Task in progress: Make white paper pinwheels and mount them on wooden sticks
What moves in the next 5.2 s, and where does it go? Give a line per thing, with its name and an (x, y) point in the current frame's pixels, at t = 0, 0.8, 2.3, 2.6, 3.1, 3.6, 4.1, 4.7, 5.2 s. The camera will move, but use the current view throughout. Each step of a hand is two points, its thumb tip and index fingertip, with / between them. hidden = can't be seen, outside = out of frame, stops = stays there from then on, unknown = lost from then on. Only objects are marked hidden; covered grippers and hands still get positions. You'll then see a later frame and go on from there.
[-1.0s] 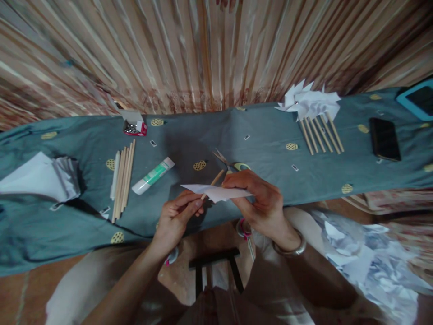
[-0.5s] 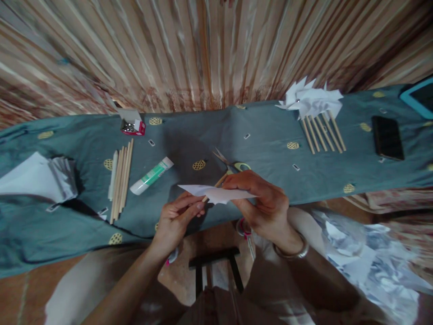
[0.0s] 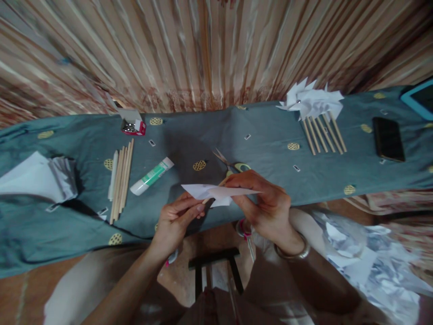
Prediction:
white paper pinwheel: (219, 192) (213, 180) (204, 204) (203, 207) (202, 207) (199, 204) (196, 200) (195, 123) (189, 113)
wooden stick: (206, 200) (203, 203) (207, 258) (209, 255) (209, 255) (210, 254) (202, 260) (205, 176) (199, 167)
left hand: (206, 205)/(209, 206) (205, 210)/(205, 203) (208, 243)/(212, 235) (211, 240)/(212, 235) (211, 239)/(212, 235) (211, 239)/(213, 234) (206, 244)/(207, 235) (209, 164)/(208, 162) (203, 164)/(201, 158)
right hand: (232, 192)/(225, 191) (214, 183)/(217, 177) (207, 202)/(206, 200) (206, 206)/(206, 202) (206, 204)/(205, 203) unknown

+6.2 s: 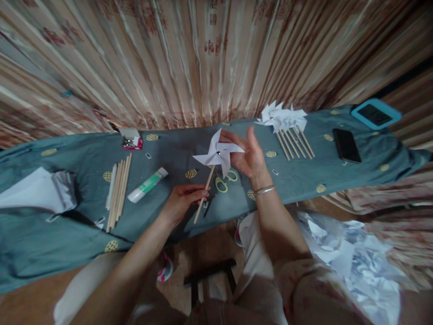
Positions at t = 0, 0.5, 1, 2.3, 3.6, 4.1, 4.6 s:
right hand: (235, 126)/(216, 131) (227, 140)/(217, 135) (225, 142)/(217, 138) (230, 138)/(230, 134) (222, 144)/(226, 148) (221, 144)/(224, 149) (217, 152)/(216, 149)

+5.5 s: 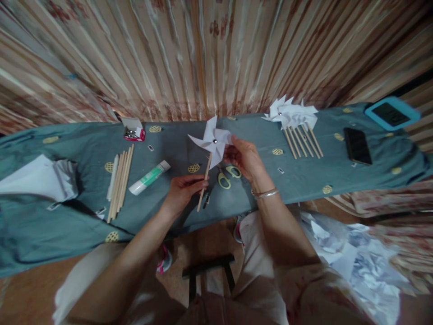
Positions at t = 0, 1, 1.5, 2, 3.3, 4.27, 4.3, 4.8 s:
right hand: (227, 133)/(227, 146) (216, 148)/(216, 150) (220, 142)/(219, 150) (212, 148)/(215, 156) (225, 138)/(227, 144) (212, 153)/(214, 152) (213, 151)/(214, 153) (222, 139)/(223, 148)

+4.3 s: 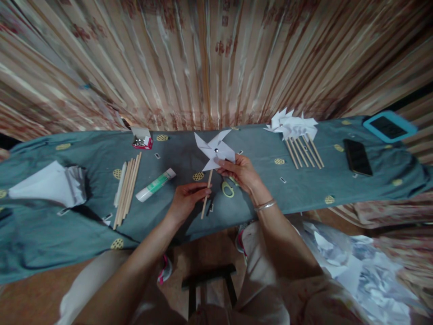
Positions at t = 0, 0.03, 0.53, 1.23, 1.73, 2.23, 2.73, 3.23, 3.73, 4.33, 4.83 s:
right hand: (218, 163)/(219, 162) (219, 161)/(220, 162) (228, 150)/(228, 158) (225, 155)/(224, 164) (222, 158)/(221, 165) (214, 163)/(211, 171) (241, 147)/(238, 149) (233, 154)/(233, 154) (231, 153)/(232, 155) (225, 157)/(223, 157) (227, 156)/(226, 164)

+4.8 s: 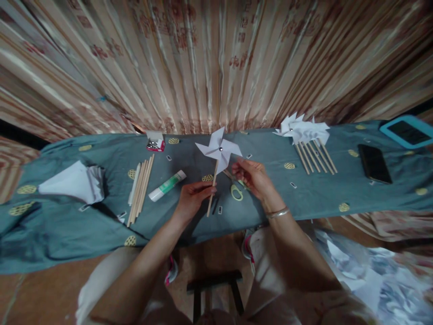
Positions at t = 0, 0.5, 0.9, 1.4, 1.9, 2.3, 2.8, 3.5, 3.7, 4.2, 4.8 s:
white paper pinwheel: (221, 149) (230, 157) (232, 158) (231, 157) (228, 155) (226, 153) (223, 152) (222, 154) (224, 161) (219, 168) (220, 162)
wooden stick: (212, 189) (218, 195) (219, 197) (219, 196) (217, 194) (216, 193) (216, 191) (213, 195) (214, 201) (206, 206) (208, 200)
left hand: (219, 188)/(216, 184) (224, 197)/(222, 192) (226, 197)/(223, 192) (225, 196)/(223, 192) (223, 194)/(220, 190) (223, 192)/(219, 189) (223, 191)/(219, 187) (220, 193)/(217, 190) (218, 200)/(218, 198) (210, 204)/(210, 204) (213, 200)/(211, 198)
right hand: (237, 158)/(235, 167) (251, 147)/(246, 152) (242, 156)/(239, 158) (236, 158)/(236, 159) (239, 155)/(238, 162) (237, 158)/(236, 163) (232, 161)/(231, 166) (248, 151)/(247, 155) (242, 151)/(238, 155) (231, 160)/(231, 162) (231, 160)/(231, 162)

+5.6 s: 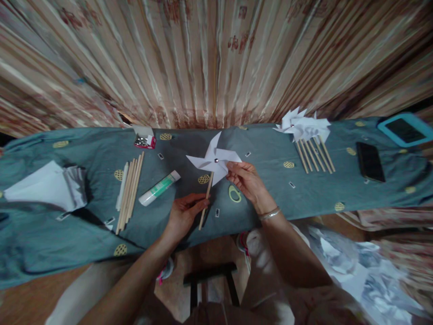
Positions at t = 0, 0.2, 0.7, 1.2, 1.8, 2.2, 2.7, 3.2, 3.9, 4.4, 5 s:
white paper pinwheel: (216, 161) (215, 160) (214, 160) (214, 160) (214, 162) (214, 161) (212, 159) (211, 159) (215, 155) (216, 154) (200, 142)
wooden stick: (206, 201) (205, 202) (204, 201) (204, 201) (204, 203) (204, 202) (204, 201) (204, 201) (208, 198) (210, 198) (204, 191)
left hand: (212, 201)/(209, 198) (212, 201)/(209, 198) (212, 200)/(208, 197) (211, 200)/(208, 198) (211, 202)/(208, 199) (211, 201)/(207, 198) (210, 200)/(207, 197) (210, 199)/(207, 196) (214, 196)/(211, 193) (216, 195)/(213, 192) (208, 187)/(205, 183)
right hand: (227, 165)/(228, 167) (225, 166)/(226, 167) (223, 167)/(224, 169) (221, 170)/(221, 171) (231, 162)/(230, 164) (230, 164)/(229, 167) (226, 166)/(226, 170) (224, 167)/(225, 171) (224, 168)/(225, 171) (224, 169)/(223, 173) (207, 189)/(208, 192)

